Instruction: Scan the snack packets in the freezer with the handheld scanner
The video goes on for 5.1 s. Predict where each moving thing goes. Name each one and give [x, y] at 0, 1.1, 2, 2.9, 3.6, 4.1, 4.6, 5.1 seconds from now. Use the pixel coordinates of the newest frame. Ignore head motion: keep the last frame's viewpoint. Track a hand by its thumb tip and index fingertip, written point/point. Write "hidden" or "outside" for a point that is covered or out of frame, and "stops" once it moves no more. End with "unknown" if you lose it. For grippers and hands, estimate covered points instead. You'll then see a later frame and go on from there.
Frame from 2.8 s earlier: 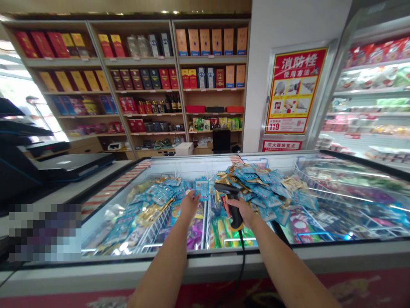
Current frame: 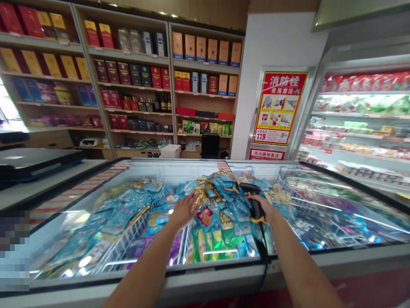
black and yellow barcode scanner: [254, 200] [237, 211] [223, 208] [214, 210] [211, 215] [214, 216] [211, 201] [209, 195]
blue snack packet with red front: [205, 216] [205, 216] [185, 225] [187, 202] [174, 195] [177, 193] stops
left hand: [199, 204]/[200, 196] [189, 199]/[189, 199] [188, 233]/[185, 216] [187, 210]/[186, 205] [176, 202]/[173, 197] [177, 202]/[176, 200] [180, 201]/[177, 199] [180, 199]/[177, 198]
right hand: [249, 196]/[247, 199] [231, 205]/[231, 202] [220, 204]/[216, 205] [211, 203]/[206, 205] [206, 210]/[203, 211] [209, 212]/[207, 213] [209, 194]/[208, 195] [205, 190]/[204, 194]

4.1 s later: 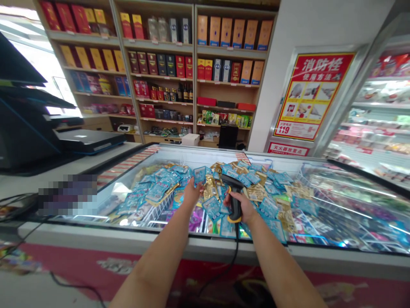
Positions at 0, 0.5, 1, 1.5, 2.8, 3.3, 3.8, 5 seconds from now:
black and yellow barcode scanner: [234, 198] [232, 184] [230, 179] [230, 182] stops
blue snack packet with red front: [200, 175] [204, 175] [202, 175] [205, 170] [208, 170] [203, 167] [187, 166] hidden
left hand: [200, 183]/[199, 181] [203, 182]/[200, 181] [202, 181]/[199, 180] [205, 176]/[203, 181] [206, 176]/[205, 179] [201, 175]/[203, 178] [186, 173]/[191, 173] [209, 185]/[202, 176]
right hand: [231, 193]/[228, 195] [230, 178]/[230, 179] [227, 175]/[225, 178] [226, 177]/[224, 181] stops

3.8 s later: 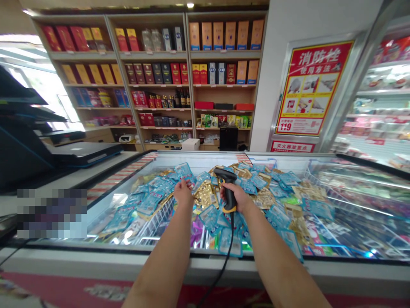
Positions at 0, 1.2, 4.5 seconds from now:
gold snack packet: [206, 190] [205, 187] [159, 184]
left hand: [183, 180]/[188, 179] [208, 192]/[201, 182] [170, 181]/[170, 182]

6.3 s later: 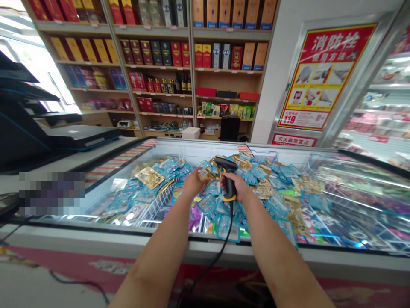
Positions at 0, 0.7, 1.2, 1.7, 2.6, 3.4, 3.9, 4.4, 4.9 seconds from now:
gold snack packet: [207, 175] [202, 171] [200, 168] [201, 166] [198, 167] [190, 165] [162, 168] [152, 172] [152, 172]
left hand: [208, 180]/[202, 169] [202, 173]/[200, 168] [198, 171]/[194, 164] [203, 175]/[199, 164] [191, 172]/[192, 169] [182, 171]/[183, 169] [169, 169]/[163, 168] unknown

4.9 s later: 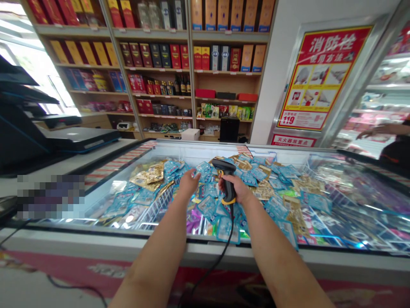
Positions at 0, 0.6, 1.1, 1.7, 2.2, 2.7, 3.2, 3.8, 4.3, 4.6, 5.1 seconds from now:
blue snack packet: [203, 173] [203, 173] [201, 173] [197, 166] [201, 167] [197, 170] [192, 172] [193, 173] [192, 173] [181, 169] [165, 171]
left hand: [200, 174]/[197, 171] [206, 179]/[195, 171] [201, 182]/[196, 168] [199, 172]/[196, 170] [201, 174]/[201, 176] unknown
right hand: [223, 176]/[220, 178] [222, 176]/[219, 178] [222, 175]/[219, 178] [221, 176]/[220, 178] [220, 178]/[218, 182] [216, 183]/[216, 191] [218, 183]/[216, 188] [218, 184]/[216, 189] [218, 183]/[217, 189] [218, 183]/[218, 190] [219, 182]/[217, 186]

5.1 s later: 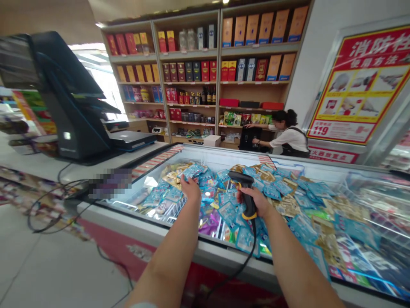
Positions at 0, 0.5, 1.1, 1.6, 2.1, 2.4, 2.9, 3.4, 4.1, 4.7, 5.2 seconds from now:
blue snack packet: hidden hidden hidden hidden hidden [227, 177] [218, 182] [219, 179] [220, 180] [219, 180] [213, 174]
left hand: [189, 178]/[183, 174] [188, 178]/[183, 174] [205, 180]/[203, 175] [225, 178]/[222, 175] unknown

